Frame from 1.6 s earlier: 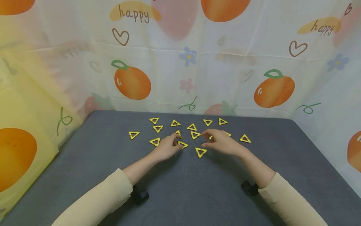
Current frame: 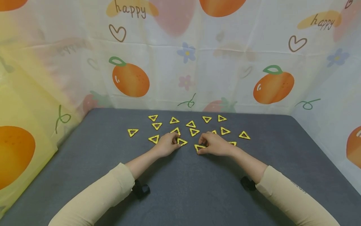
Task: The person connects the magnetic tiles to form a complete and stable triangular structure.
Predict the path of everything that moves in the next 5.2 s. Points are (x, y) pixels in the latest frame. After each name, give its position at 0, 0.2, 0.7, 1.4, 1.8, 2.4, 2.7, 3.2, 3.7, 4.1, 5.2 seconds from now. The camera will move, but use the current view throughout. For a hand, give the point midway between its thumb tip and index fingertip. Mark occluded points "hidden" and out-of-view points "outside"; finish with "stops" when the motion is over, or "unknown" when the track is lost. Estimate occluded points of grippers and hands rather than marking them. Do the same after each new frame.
yellow and red triangular magnetic tile: (182, 142) (181, 142) (181, 143) (190, 159) stops
left hand: (177, 141) (177, 141) (177, 141) (187, 154) (188, 155) (188, 158) stops
right hand: (195, 149) (195, 149) (195, 149) (195, 149) (195, 149) (195, 149) (195, 149) (195, 147) (196, 148) (194, 152) (191, 156)

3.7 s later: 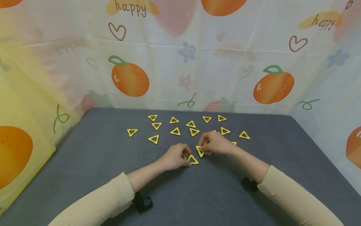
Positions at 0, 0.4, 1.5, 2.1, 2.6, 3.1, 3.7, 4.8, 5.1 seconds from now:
left hand: (188, 160) (188, 159) (188, 159) (188, 159) (187, 159) (173, 143) (133, 118) (129, 130) (129, 131)
right hand: (196, 148) (194, 152) (192, 156) stops

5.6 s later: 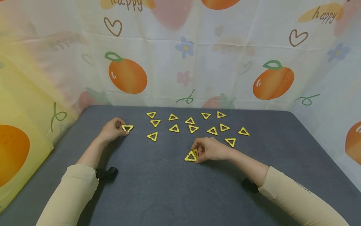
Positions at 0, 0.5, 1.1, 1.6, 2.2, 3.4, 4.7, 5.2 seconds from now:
yellow and red triangular magnetic tile: (127, 128) (129, 128) (140, 124) (161, 130) (182, 145) (188, 152) stops
left hand: (125, 128) (125, 126) (138, 122) (159, 128) (180, 144) (186, 152) stops

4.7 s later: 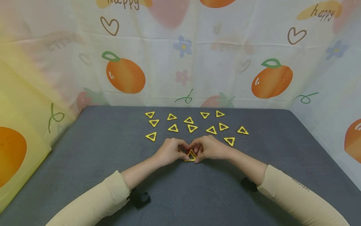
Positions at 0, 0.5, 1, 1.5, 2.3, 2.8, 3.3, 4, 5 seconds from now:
yellow and red triangular magnetic tile: (152, 136) (152, 136) (152, 136) (152, 136) (152, 136) (153, 136) (152, 135) (158, 134) (187, 151)
left hand: (186, 153) (186, 154) (175, 142) (151, 128) (151, 134) (151, 136) (151, 136) (158, 137) (185, 154)

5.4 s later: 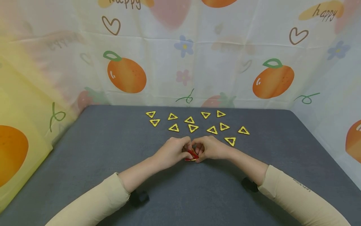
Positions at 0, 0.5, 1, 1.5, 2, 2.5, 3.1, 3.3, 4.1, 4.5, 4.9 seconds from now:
yellow and red triangular magnetic tile: (191, 159) (191, 160) (191, 160) (189, 159) (189, 160) (190, 160) (187, 154) (182, 148) (153, 134) (138, 133) (131, 136)
yellow and red triangular magnetic tile: (196, 153) (196, 153) (196, 154) (194, 152) (193, 153) (194, 153) (191, 147) (186, 143) (156, 129) (141, 128) (133, 130)
yellow and red triangular magnetic tile: hidden hidden hidden (188, 152) (188, 152) (189, 152) (185, 147) (180, 143) (151, 128) (135, 128) (128, 130)
yellow and red triangular magnetic tile: (191, 155) (192, 156) (192, 156) (190, 155) (190, 156) (190, 156) (187, 150) (182, 145) (153, 131) (138, 131) (131, 133)
left hand: (188, 153) (190, 154) (189, 153) (186, 154) (185, 156) (185, 156) (182, 151) (177, 145) (147, 130) (133, 130) (126, 132)
right hand: (190, 155) (190, 156) (190, 155) (191, 156) (191, 156) (191, 156) (188, 151) (183, 147) (154, 132) (140, 131) (132, 133)

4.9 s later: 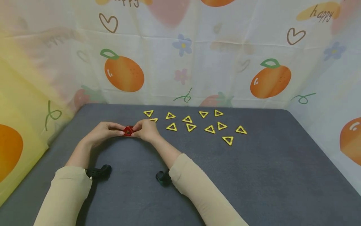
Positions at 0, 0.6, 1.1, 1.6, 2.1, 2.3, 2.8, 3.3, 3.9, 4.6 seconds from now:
left hand: (123, 131) (122, 133) (123, 133) (123, 130) (122, 129) (123, 130) (122, 130) (122, 130) (124, 121) (154, 114)
right hand: (130, 133) (129, 133) (129, 133) (132, 130) (157, 119) (174, 115) (215, 113) (232, 124) (235, 128) (235, 129)

